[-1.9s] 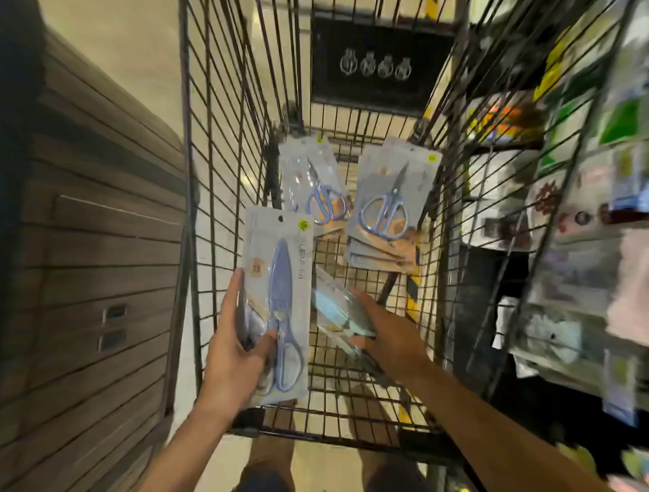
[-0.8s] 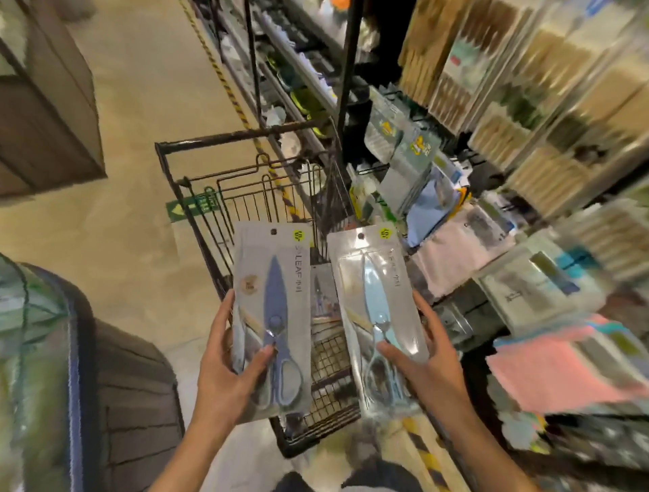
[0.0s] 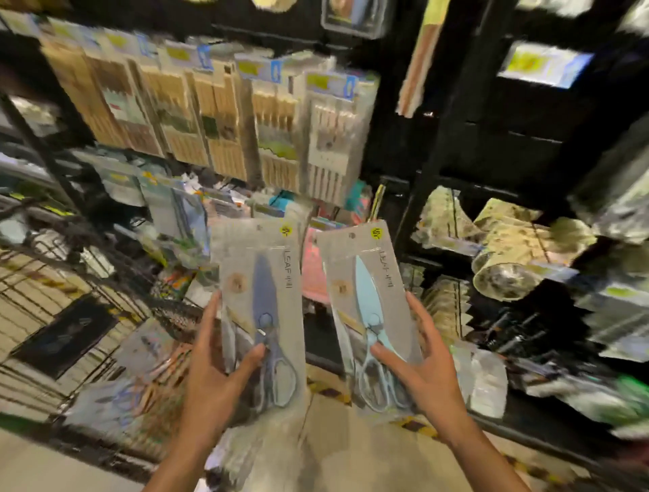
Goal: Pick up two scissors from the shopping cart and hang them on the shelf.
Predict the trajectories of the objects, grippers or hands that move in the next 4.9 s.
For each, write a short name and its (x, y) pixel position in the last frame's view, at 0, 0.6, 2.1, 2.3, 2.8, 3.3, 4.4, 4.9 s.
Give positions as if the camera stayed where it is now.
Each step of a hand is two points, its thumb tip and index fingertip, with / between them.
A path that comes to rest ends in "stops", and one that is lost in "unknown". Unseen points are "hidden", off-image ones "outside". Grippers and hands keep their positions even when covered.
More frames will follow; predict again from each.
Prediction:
packaged scissors with dark blue sheath: (262, 314) (636, 330) outside outside outside outside outside outside
packaged scissors with light teal sheath: (370, 317) outside outside outside outside outside hidden hidden
left hand: (265, 343)/(219, 290) (606, 357)/(585, 268) outside outside outside outside outside outside
right hand: (374, 350)/(404, 294) outside outside outside outside outside outside outside

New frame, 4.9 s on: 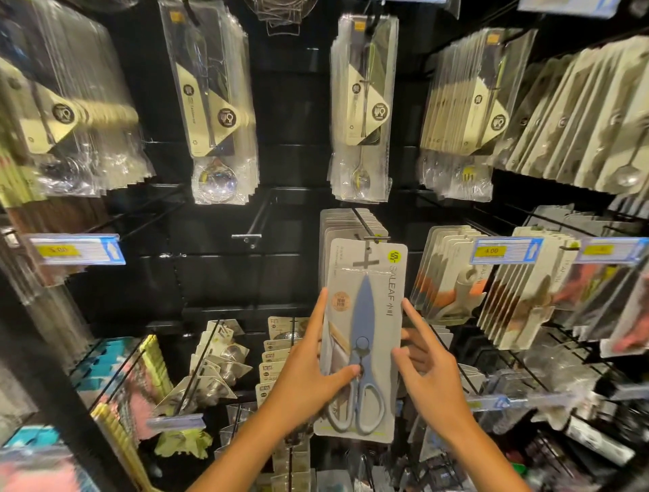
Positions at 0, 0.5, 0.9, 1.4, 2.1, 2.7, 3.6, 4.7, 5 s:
packaged scissors with dark blue sheath: (362, 339) (356, 310) (356, 287) (362, 284) hidden hidden hidden hidden hidden
left hand: (363, 366)/(326, 287) (360, 337)/(324, 274) (351, 316)/(329, 264) (319, 365)/(312, 321) outside unknown
right hand: (395, 348)/(406, 302) (364, 341)/(391, 283) (355, 321)/(388, 268) (356, 364)/(352, 335) outside outside outside outside outside

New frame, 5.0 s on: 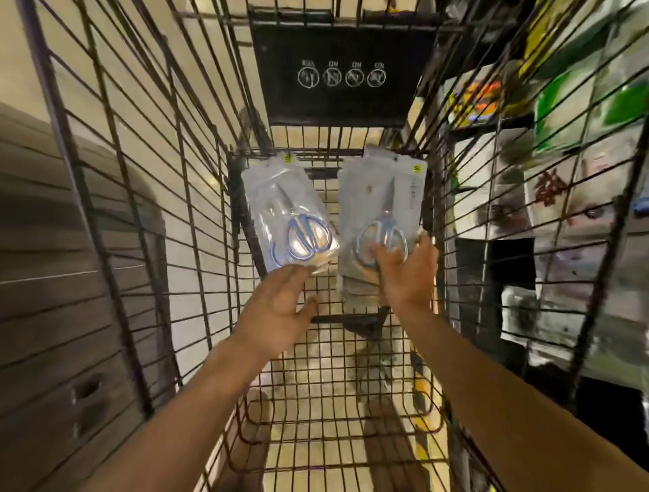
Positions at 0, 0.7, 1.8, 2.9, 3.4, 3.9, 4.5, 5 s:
packaged blue-handled steel scissors: (385, 221) (386, 266) (287, 257) outside hidden hidden hidden hidden
packaged blue-handled steel scissors: hidden (377, 183) (378, 226) hidden hidden hidden hidden hidden
left hand: (313, 300)/(316, 267) (332, 300)/(327, 265) (281, 289)/(245, 230) unknown
right hand: (375, 243)/(407, 234) (397, 294)/(415, 273) (365, 264)/(402, 244) unknown

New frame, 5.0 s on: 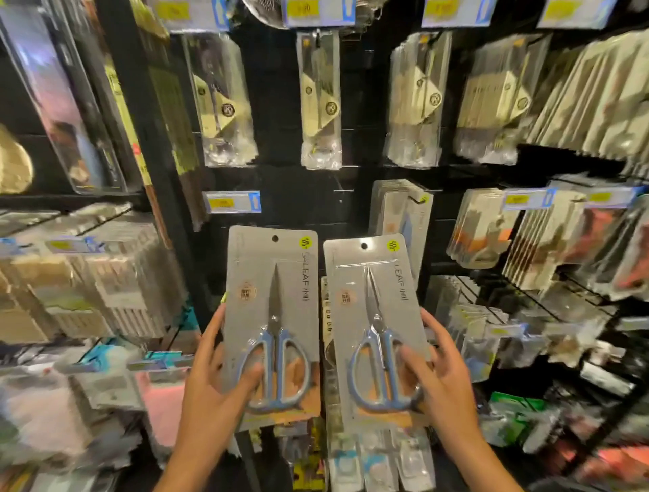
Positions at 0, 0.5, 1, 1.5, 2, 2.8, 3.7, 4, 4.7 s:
packaged blue-handled steel scissors: (274, 325) (271, 282) (269, 258) (266, 237) (270, 219) (267, 225) (334, 261) (338, 263) (333, 231)
packaged blue-handled steel scissors: (375, 330) (352, 261) (324, 245) (320, 229) (325, 214) (303, 174) stops
left hand: (270, 363)/(226, 306) (264, 314)/(229, 266) (264, 290)/(230, 245) (262, 267)/(230, 225) (267, 249)/(234, 208) (263, 258)/(230, 216) (317, 281)/(301, 246) (323, 281)/(307, 245) (336, 242)/(309, 216)
right hand: (401, 349)/(417, 313) (382, 302)/(393, 271) (368, 279)/(382, 249) (354, 270)/(372, 242) (346, 246)/(359, 221) (319, 249)/(324, 224) (363, 278)/(367, 249) (369, 276)/(371, 249) (336, 251)/(359, 221)

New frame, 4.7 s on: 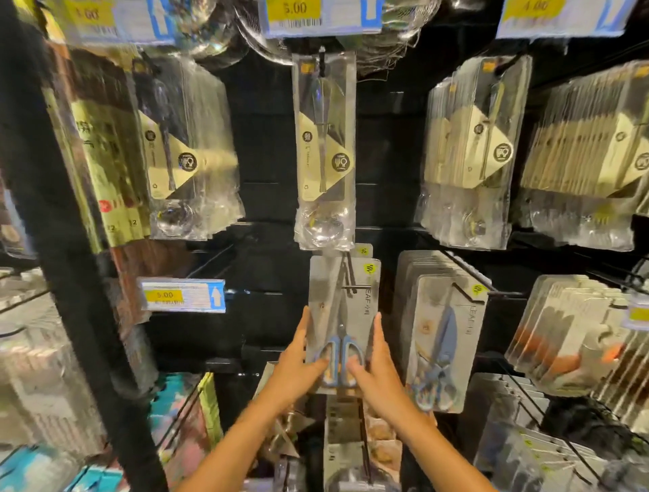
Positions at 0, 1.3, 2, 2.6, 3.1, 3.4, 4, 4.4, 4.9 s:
left hand: (344, 347)/(309, 302) outside unknown
right hand: (345, 353)/(379, 310) outside outside outside outside outside outside outside outside

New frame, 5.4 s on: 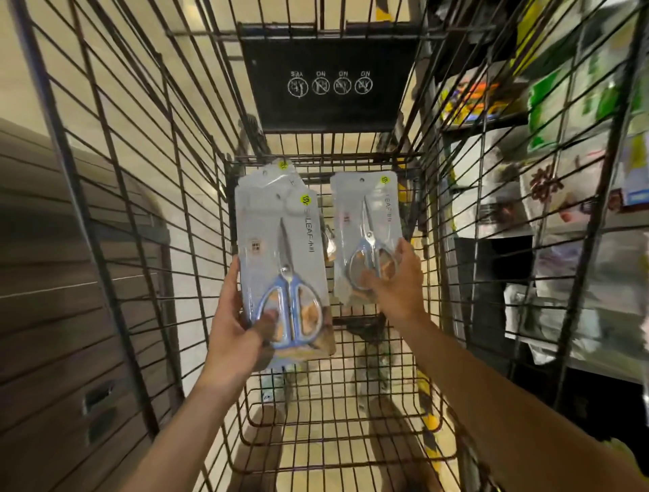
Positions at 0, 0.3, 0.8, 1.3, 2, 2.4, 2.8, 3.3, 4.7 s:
packaged blue-handled steel scissors: (285, 274) (289, 279) (296, 288) (244, 370) hidden hidden hidden hidden hidden
packaged blue-handled steel scissors: (367, 235) (368, 237) (360, 271) outside hidden hidden hidden hidden hidden
left hand: (278, 312)/(243, 257) (282, 316)/(253, 262) (281, 336)/(260, 267) outside/(57, 367) unknown
right hand: (359, 273)/(395, 240) (360, 278)/(396, 242) (370, 299)/(388, 268) outside unknown

